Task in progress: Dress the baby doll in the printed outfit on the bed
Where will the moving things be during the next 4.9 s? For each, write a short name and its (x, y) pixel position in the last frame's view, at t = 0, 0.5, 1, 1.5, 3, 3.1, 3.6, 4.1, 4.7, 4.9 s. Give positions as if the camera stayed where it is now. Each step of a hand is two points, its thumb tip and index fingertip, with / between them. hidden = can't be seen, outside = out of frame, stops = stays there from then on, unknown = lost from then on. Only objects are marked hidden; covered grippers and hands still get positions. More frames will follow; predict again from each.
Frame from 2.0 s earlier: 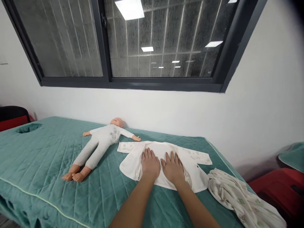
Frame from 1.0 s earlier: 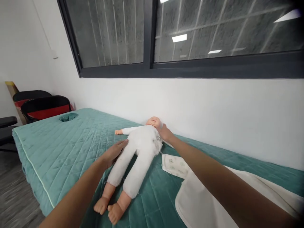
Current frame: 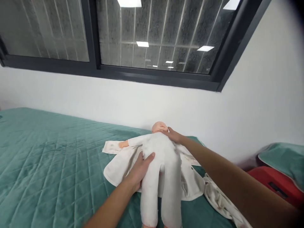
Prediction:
baby doll with white cloth body: (161, 155) (161, 157) (161, 162) (164, 165) (164, 161) (163, 160) (155, 157) (157, 160) (153, 161) (153, 161)
white printed baby jacket: (154, 170) (154, 170) (146, 171) (145, 172) (144, 167) (144, 166) (155, 162) (151, 158) stops
left hand: (153, 151)/(152, 149) (138, 149)/(138, 147) (131, 147)/(131, 149) (124, 146)/(125, 146) (131, 149)/(126, 149) (133, 148)/(130, 146) (146, 136)/(146, 136) (159, 149)/(157, 148) (152, 181)/(151, 181) (152, 160)/(151, 158)

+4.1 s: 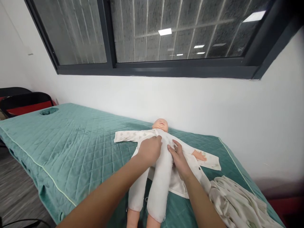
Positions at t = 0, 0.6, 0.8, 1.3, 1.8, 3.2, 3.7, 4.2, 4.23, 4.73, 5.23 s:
baby doll with white cloth body: (161, 154) (157, 155) (158, 155) (159, 156) (159, 145) (155, 149) stops
left hand: (160, 143)/(160, 142) (146, 169)/(147, 169) (149, 151)/(150, 150) (171, 134)/(171, 132) (187, 146)/(191, 145) (179, 152)/(181, 148) (171, 131)/(169, 132) (158, 128)/(160, 126) (158, 127)/(160, 125) (136, 142)/(137, 142) (133, 142)/(134, 143)
right hand: (169, 144)/(172, 140) (168, 145)/(172, 140) (168, 145)/(172, 140) (166, 146)/(170, 139) (169, 151)/(165, 142) (187, 138)/(189, 145) (161, 145)/(162, 137) (162, 143)/(160, 138) (161, 144)/(160, 138) (161, 148)/(162, 138) (182, 151)/(179, 151)

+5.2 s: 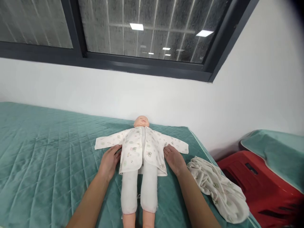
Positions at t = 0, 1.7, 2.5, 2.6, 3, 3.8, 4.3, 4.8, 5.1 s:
white printed baby jacket: (143, 149) (145, 141) (146, 138) (145, 138) (145, 142) (145, 146) stops
white printed baby pants: (219, 188) (219, 188) (219, 188) (219, 188) (219, 188) (219, 188) (219, 188) (216, 198) (189, 219)
left hand: (121, 144)/(122, 144) (107, 136)/(102, 134) (141, 155)/(141, 151) (134, 146)/(132, 147) (107, 145)/(108, 146) (120, 159)/(124, 156) (125, 165)/(129, 166) (130, 189)/(137, 196) outside
right hand: (167, 144)/(165, 144) (169, 144)/(171, 141) (158, 147)/(158, 150) (165, 142)/(166, 147) (181, 147)/(182, 151) (166, 176)/(163, 167) (167, 173)/(164, 173) (198, 180)/(199, 175) (180, 169)/(166, 174)

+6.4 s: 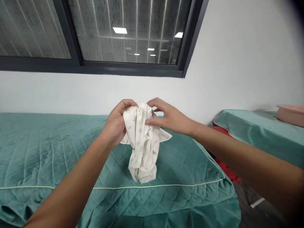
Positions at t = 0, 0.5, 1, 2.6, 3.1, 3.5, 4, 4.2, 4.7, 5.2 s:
white printed baby pants: (143, 141) (136, 147) (134, 145) (136, 157) (139, 152) (144, 149) (145, 159) (145, 166) (143, 170) (145, 159)
left hand: (139, 114)/(135, 106) (133, 122)/(134, 117) (133, 115)/(136, 117) (137, 148)/(143, 140) (143, 142)/(148, 140) (144, 127)/(149, 128) (150, 147)/(151, 148) (151, 154)/(150, 154) (151, 160)/(153, 159) (152, 141)/(153, 143)
right hand: (146, 121)/(146, 112) (128, 108)/(137, 115) (137, 123)/(139, 130) (143, 120)/(135, 126) (146, 129)/(141, 131) (149, 133)/(141, 136) (154, 144)/(150, 141) (151, 157)/(149, 154) (153, 159)/(153, 158) (158, 147)/(156, 142)

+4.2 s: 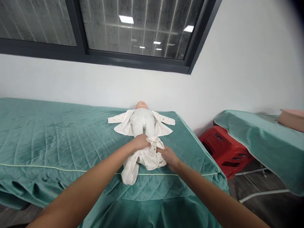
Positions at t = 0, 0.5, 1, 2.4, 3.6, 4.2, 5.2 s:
white printed baby pants: (146, 156) (144, 159) (146, 149) (142, 140) (142, 137) (143, 137) (141, 139)
left hand: (152, 146)/(151, 145) (152, 150)/(154, 150) (155, 132)/(155, 135) (136, 126)/(136, 128) (138, 123)/(138, 125) (140, 127)/(141, 125) (140, 130)/(138, 126)
right hand: (152, 148)/(151, 146) (155, 150)/(153, 149) (160, 139)/(158, 135) (156, 127)/(154, 126) (142, 125)/(142, 128) (146, 123)/(146, 123) (142, 122)/(143, 125)

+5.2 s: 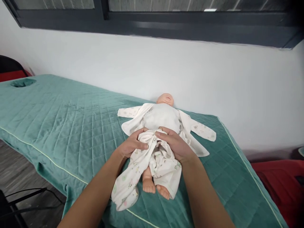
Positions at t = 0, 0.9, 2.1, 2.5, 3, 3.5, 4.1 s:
white printed baby pants: (148, 161) (152, 159) (155, 158) (153, 161) (155, 176) (155, 191) (153, 183)
left hand: (150, 147)/(150, 135) (149, 134)/(150, 132) (150, 139)/(153, 136) (148, 137)/(153, 135) (146, 163)/(150, 156) (139, 205)/(140, 190) (134, 185)/(133, 188)
right hand: (156, 133)/(156, 137) (156, 134)/(157, 133) (153, 139)/(150, 134) (149, 137)/(144, 132) (147, 157)/(146, 155) (157, 162)/(157, 165) (156, 165)/(153, 165)

